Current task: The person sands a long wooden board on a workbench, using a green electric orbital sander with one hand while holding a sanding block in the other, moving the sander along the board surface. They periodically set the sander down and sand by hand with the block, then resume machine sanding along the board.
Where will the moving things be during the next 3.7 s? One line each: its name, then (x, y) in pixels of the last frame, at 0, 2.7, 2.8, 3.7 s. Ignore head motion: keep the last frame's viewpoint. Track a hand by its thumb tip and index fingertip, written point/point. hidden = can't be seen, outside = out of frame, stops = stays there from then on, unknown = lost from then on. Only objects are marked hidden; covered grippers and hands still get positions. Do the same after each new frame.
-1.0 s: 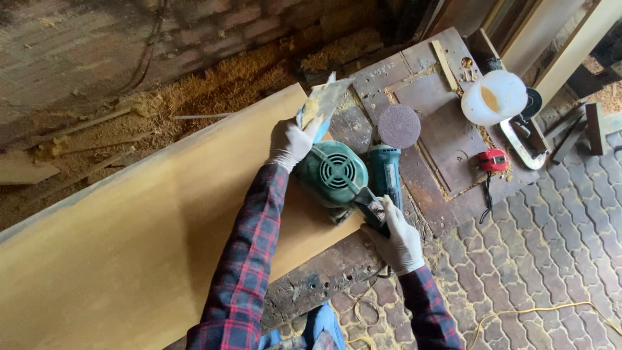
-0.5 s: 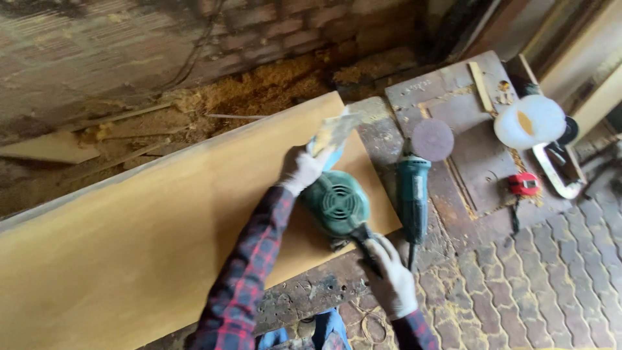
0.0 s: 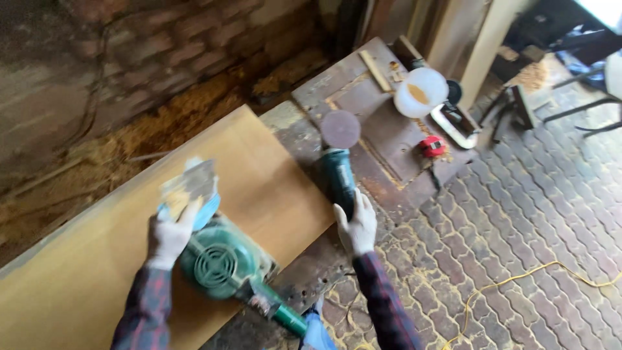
green electric orbital sander: (224, 264) (395, 172) stops
metal putty scraper: (191, 186) (254, 241) (243, 263) (111, 313)
blue sandpaper pad: (203, 210) (271, 259) (266, 283) (264, 269)
teal angle grinder with sanding disc: (338, 165) (405, 114) stops
left hand: (195, 204)/(192, 199) (259, 258)/(258, 244) (250, 277)/(251, 256) (115, 326)/(109, 300)
right hand: (335, 206)/(356, 187) (376, 252)/(367, 218) (329, 279)/(318, 234) (270, 287)/(263, 256)

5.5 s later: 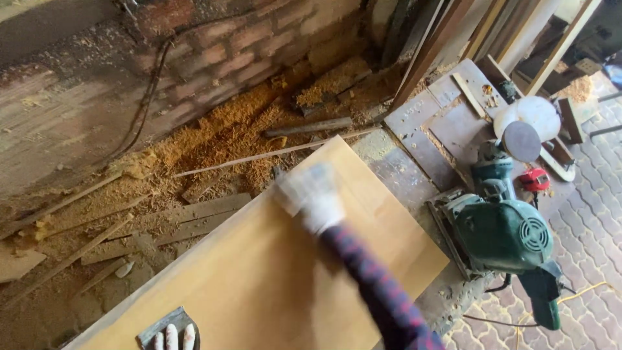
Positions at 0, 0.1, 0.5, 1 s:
blue sandpaper pad: (309, 181) (364, 162) (367, 199) (413, 207)
right hand: (305, 207)/(291, 195) (332, 186)/(325, 170) (339, 224)/(332, 203) (390, 228)/(388, 199)

